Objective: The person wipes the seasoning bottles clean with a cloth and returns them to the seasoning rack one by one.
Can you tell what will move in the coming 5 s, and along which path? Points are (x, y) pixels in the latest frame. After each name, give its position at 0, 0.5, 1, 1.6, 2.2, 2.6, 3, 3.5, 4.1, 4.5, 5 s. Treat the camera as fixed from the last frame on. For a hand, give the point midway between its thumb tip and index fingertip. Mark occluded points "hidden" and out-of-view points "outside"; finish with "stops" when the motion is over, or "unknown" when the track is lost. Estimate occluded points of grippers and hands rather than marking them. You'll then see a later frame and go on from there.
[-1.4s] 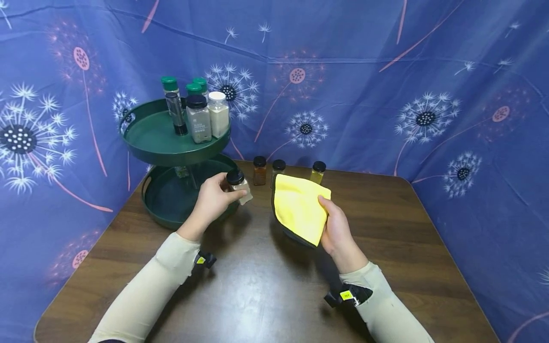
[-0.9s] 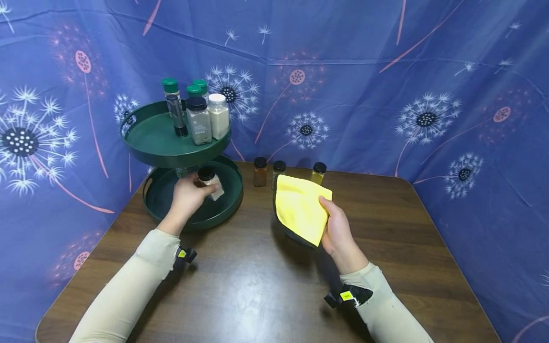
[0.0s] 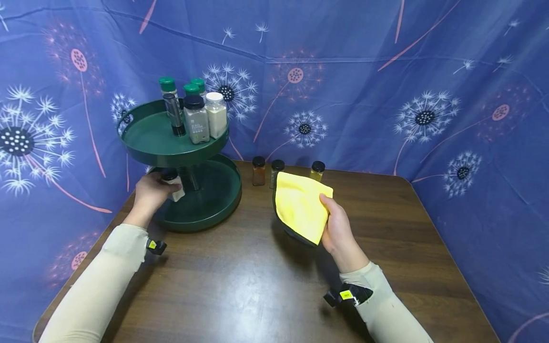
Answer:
black-capped jar of orange seasoning: (258, 171) (258, 171) (258, 171) (258, 171) (258, 171) (258, 171) (258, 171) (261, 170) (261, 170) (261, 169) (263, 159)
left hand: (177, 184) (174, 187) (173, 187) (164, 178) (238, 189) (254, 175) (261, 163) (266, 163) (262, 170) (262, 170) (266, 161)

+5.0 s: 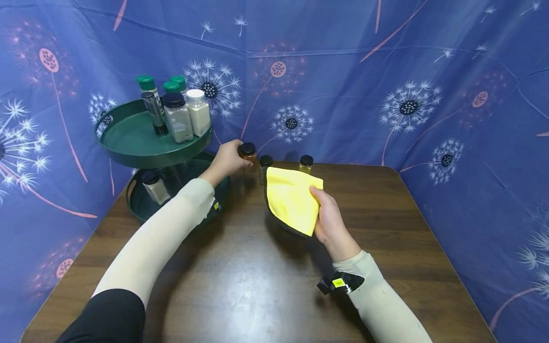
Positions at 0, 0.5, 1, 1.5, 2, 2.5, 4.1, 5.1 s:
black-capped jar of orange seasoning: (249, 156) (256, 162) (257, 183) (258, 210) (262, 223) (263, 229) hidden hidden
yellow cleaning cloth: (293, 200) (298, 197) (302, 194) (299, 194) (297, 197) (293, 200) (258, 220) (258, 217)
left hand: (252, 158) (260, 165) (263, 186) (264, 212) (269, 225) (270, 231) (272, 228) (276, 232)
right hand: (312, 186) (317, 182) (322, 180) (320, 181) (316, 183) (311, 187) (270, 237) (273, 228)

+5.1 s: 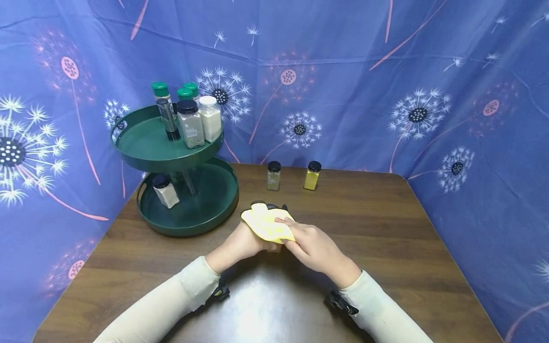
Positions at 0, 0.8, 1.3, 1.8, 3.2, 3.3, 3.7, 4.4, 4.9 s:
yellow cleaning cloth: (268, 222) (264, 220) (271, 224) (290, 222) (292, 226) (292, 228) (293, 223) (291, 229) (293, 219)
right hand: (282, 233) (269, 236) (289, 242) (301, 220) (302, 223) (301, 225) (304, 216) (300, 228) (307, 211)

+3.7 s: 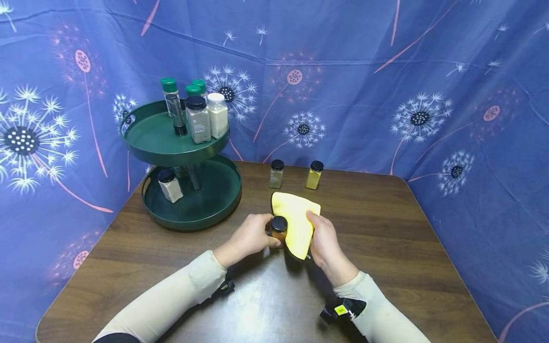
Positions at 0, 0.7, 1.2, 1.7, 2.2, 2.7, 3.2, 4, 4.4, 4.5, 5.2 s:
yellow cleaning cloth: (296, 220) (293, 226) (297, 216) (302, 209) (299, 209) (293, 211) (291, 222) (291, 221) (295, 213) (296, 212) (293, 216)
right hand: (307, 214) (303, 225) (310, 208) (318, 200) (315, 201) (306, 206) (298, 218) (300, 216) (305, 208) (307, 206) (303, 211)

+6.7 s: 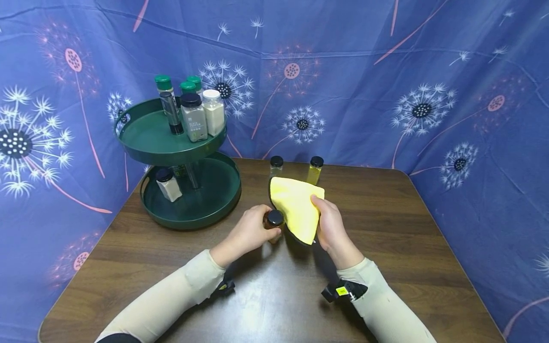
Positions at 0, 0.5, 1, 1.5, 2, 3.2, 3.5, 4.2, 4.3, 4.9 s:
yellow cleaning cloth: (297, 206) (290, 218) (294, 209) (290, 219) (293, 211) (299, 205) (297, 206) (294, 208) (293, 208) (290, 218)
right hand: (313, 198) (298, 213) (306, 203) (298, 216) (305, 206) (316, 197) (314, 198) (308, 201) (306, 202) (298, 214)

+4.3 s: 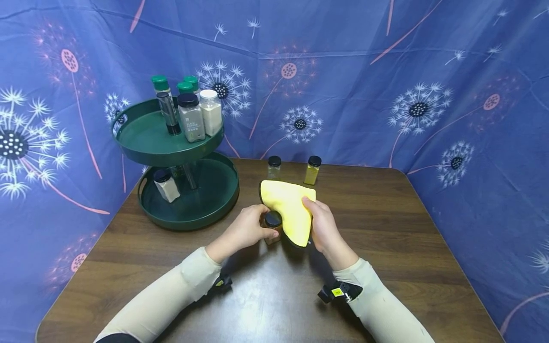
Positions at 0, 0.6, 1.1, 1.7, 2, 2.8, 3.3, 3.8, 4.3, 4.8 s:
black-capped jar of orange seasoning: (272, 226) (271, 226) (272, 226) (272, 226) (271, 226) (273, 226) (271, 220) (265, 202) (269, 204) (262, 197)
yellow cleaning cloth: (291, 208) (288, 218) (290, 211) (290, 212) (289, 211) (290, 216) (296, 203) (290, 205) (286, 218) (290, 215)
left hand: (279, 228) (279, 230) (279, 230) (279, 230) (279, 229) (279, 231) (277, 227) (273, 207) (278, 209) (271, 198)
right hand: (304, 201) (296, 214) (300, 206) (300, 206) (299, 207) (300, 209) (313, 195) (301, 202) (301, 201) (311, 198)

